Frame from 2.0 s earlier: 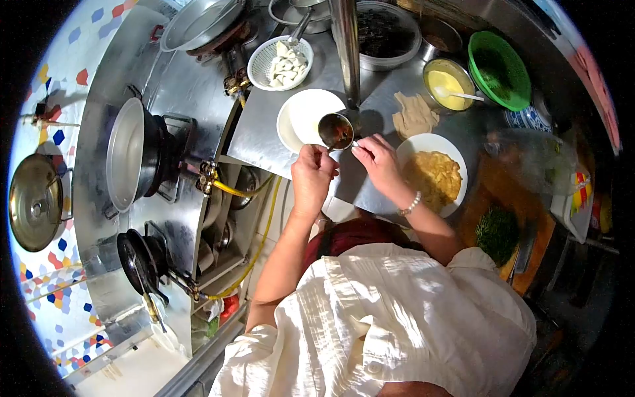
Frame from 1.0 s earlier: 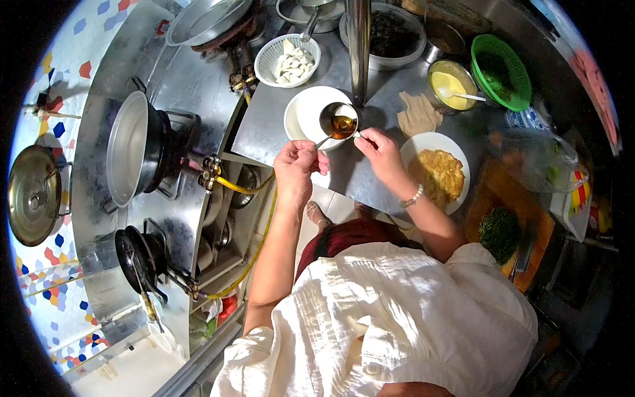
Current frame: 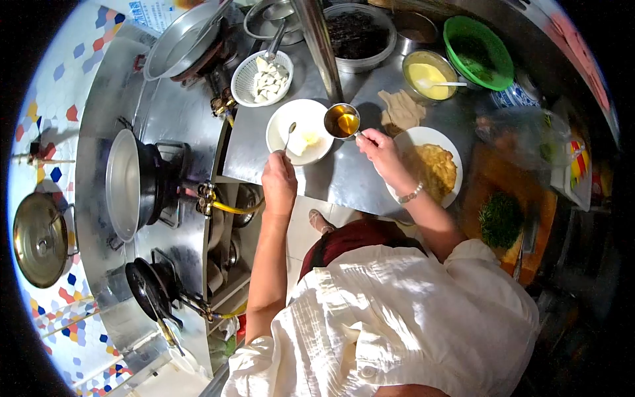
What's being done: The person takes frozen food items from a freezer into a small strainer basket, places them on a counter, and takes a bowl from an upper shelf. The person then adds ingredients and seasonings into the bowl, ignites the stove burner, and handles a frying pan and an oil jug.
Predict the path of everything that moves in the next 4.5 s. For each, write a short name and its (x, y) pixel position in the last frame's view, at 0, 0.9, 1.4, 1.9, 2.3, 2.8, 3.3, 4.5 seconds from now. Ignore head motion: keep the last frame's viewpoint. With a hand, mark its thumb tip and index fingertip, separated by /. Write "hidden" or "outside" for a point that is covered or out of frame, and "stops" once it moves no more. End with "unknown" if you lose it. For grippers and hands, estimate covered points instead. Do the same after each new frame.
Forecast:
small steel oil cup: (341, 121) (376, 81) (390, 72) stops
pinch of dried seaweed: hidden hidden hidden hidden hidden hidden (365, 35) (299, 132)
left hand: (287, 158)/(283, 155) (358, 126)/(352, 118) (323, 163)/(326, 159) (296, 195)/(299, 192) (301, 192)/(305, 190) (312, 190)/(316, 188) (322, 185)/(325, 183) (301, 194)/(306, 190)
right hand: (358, 138)/(357, 143) (382, 96)/(383, 105) (387, 85)/(386, 88) (351, 58)/(345, 55) (355, 32)/(363, 32) (363, 23)/(366, 25) (359, 19)/(362, 24) (306, 119)/(300, 109)

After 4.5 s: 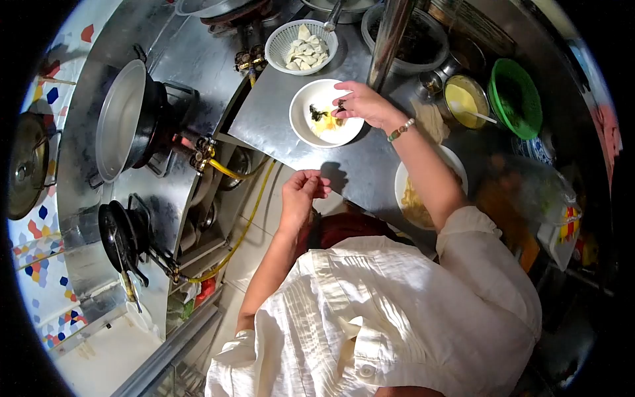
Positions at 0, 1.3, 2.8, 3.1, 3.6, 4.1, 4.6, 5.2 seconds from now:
white bowl: (325, 113) (325, 113) (317, 103) (314, 56) (305, 58) (305, 58) (307, 55) (292, 63)
white strainer basket of dumplings: (302, 48) (302, 48) (245, 59) (228, 104) (326, 139) (349, 133) stops
pinch of dried seaweed: (326, 112) (329, 113) (317, 104) (316, 59) (308, 63) (308, 63) (300, 67) (194, 145)
left hand: (315, 176)/(320, 174) (309, 184)/(314, 181) (243, 86)/(241, 82) (227, 132)/(226, 125) (308, 165)/(310, 157) (308, 177)/(312, 177) (243, 247)/(246, 240) (201, 271)/(202, 265)
right hand: (342, 102)/(337, 90) (381, 108)/(379, 112) (336, 127)/(334, 116) (323, 80)/(319, 73) (365, 115)/(360, 117) (325, 95)/(329, 78) (314, 79)/(325, 68) (184, 204)/(195, 209)

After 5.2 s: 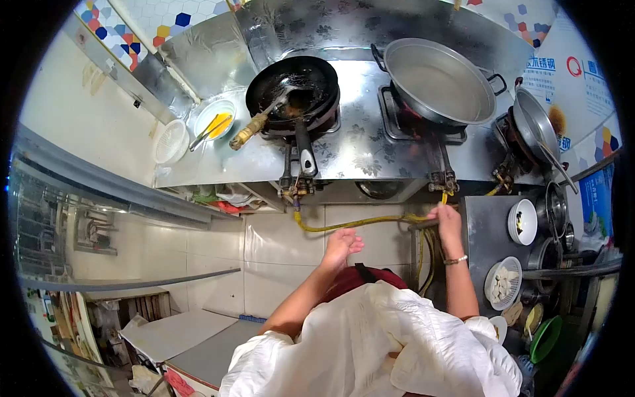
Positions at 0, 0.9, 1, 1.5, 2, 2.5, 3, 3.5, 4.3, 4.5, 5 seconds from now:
black frying pan: (292, 92) (293, 94) (294, 93) (294, 98) (295, 96) (295, 97) (292, 96) (308, 122) (369, 198) (374, 207) (379, 217)
metal spatula with wrapped handle: (267, 112) (267, 112) (267, 112) (256, 109) (243, 109) (253, 100) (244, 84) (246, 101) (319, 171) (336, 185) (345, 200)
left hand: (353, 235)/(355, 232) (233, 158)/(228, 153) (242, 133)/(233, 123) (237, 133)/(238, 114) (233, 131)/(233, 125) (244, 121)/(240, 111) (228, 97)/(231, 98) (216, 102)/(222, 108) (287, 160)/(286, 168) (311, 175)/(307, 182) (322, 197)/(317, 195)
right hand: (441, 204)/(434, 213) (305, 141)/(297, 152) (302, 140)/(295, 149) (295, 139)/(295, 141) (298, 136)/(295, 138) (295, 138)/(298, 141) (295, 148)/(298, 150) (266, 208)/(268, 205) (310, 315)/(316, 309) (323, 326)/(327, 320) (333, 337)/(337, 330)

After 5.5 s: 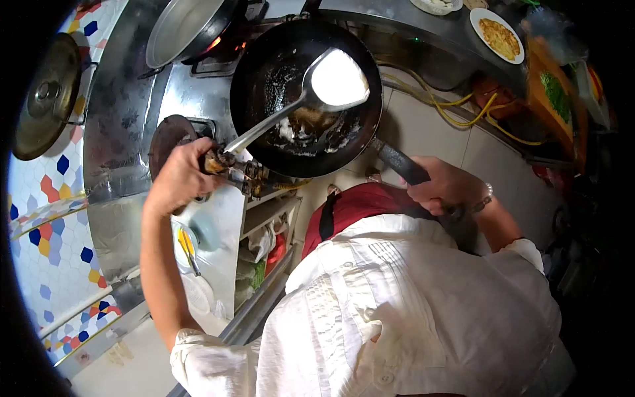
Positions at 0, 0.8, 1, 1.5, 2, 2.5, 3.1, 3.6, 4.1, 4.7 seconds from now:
black frying pan: (306, 99) (314, 118) (322, 119) (354, 120) (441, 89) (518, 83) (521, 54) (510, 49) (439, 38) (175, 175)
metal spatula with wrapped handle: (258, 131) (265, 132) (274, 135) (308, 123) (367, 96) (493, 33) (504, 31) (509, 31) (405, 1) (179, 227)
left hand: (220, 183)/(217, 165) (201, 135)/(217, 116) (205, 147)/(223, 122) (248, 154)/(255, 139) (319, 142)/(325, 129) (474, 56)/(474, 43) (491, 43)/(492, 35) (496, 48)/(495, 39) (414, 58)/(398, 39) (201, 262)/(194, 251)
right hand: (414, 195)/(411, 187) (421, 205)/(418, 195) (425, 207)/(422, 198) (447, 216)/(443, 209) (463, 214)/(460, 208) (517, 181)/(513, 179) (544, 145)/(539, 143) (548, 145)/(543, 140) (515, 156)/(508, 147) (271, 200)/(270, 196)

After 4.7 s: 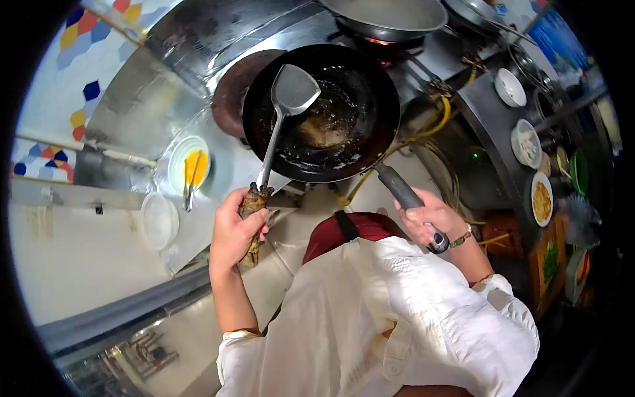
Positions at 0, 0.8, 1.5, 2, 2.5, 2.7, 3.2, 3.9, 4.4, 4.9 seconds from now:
black frying pan: (321, 113) (286, 107) (503, 153) (572, 205) (580, 216) (579, 223) (577, 241) (573, 248) (574, 240) (575, 226)
metal spatula with wrapped handle: (269, 159) (242, 162) (419, 143) (515, 197) (528, 213) (531, 220) (528, 234) (557, 210) (554, 207) (554, 191)
left hand: (265, 213)/(260, 194) (209, 184)/(217, 182) (395, 151)/(393, 141) (503, 200)/(503, 196) (517, 212)/(517, 214) (523, 214)/(521, 219) (523, 224)/(522, 232) (546, 210)/(553, 206) (542, 208)/(548, 204) (544, 205)/(543, 190)
right hand: (410, 214)/(402, 208) (386, 207)/(384, 201) (488, 248)/(487, 245) (539, 269)/(538, 264) (546, 272)/(544, 269) (544, 277)/(542, 273) (541, 289)/(538, 287) (539, 290)/(536, 290) (538, 287)/(537, 284) (538, 285)/(536, 280)

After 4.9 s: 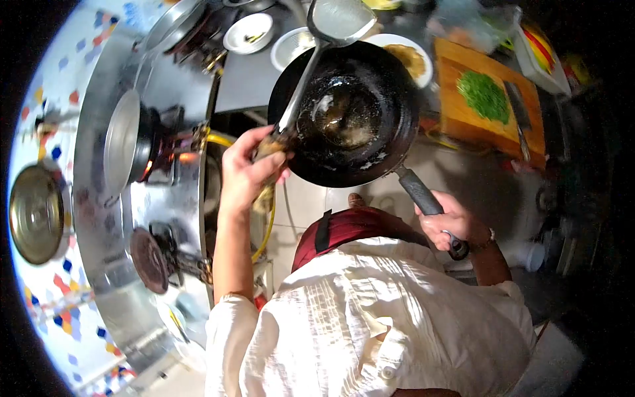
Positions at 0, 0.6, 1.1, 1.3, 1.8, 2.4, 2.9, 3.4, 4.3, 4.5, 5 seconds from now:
black frying pan: (343, 113) (185, 226) (140, 262) (142, 258) stops
metal spatula with wrapped handle: (296, 102) (180, 272) (157, 304) (154, 304) (155, 293) (159, 282) (157, 286) (148, 293) (155, 303) (155, 303) hidden
left hand: (283, 156)/(276, 132) (185, 326)/(175, 317) (159, 336)/(156, 331) (155, 331)/(153, 328) (158, 323)/(150, 318) (164, 314)/(147, 307) (160, 315)/(142, 308) (141, 307)/(132, 307) (378, 312)/(379, 311) (375, 297)/(376, 293) (372, 288)/(373, 289)
right hand: (426, 224)/(422, 214) (231, 281)/(236, 271) (155, 301)/(157, 300) (154, 297)/(156, 297) (158, 295)/(161, 293) (159, 292)/(165, 293) (159, 288)/(170, 291) (197, 240)/(205, 243) (244, 267)/(246, 266) (255, 260)/(259, 258) (330, 218)/(332, 216)

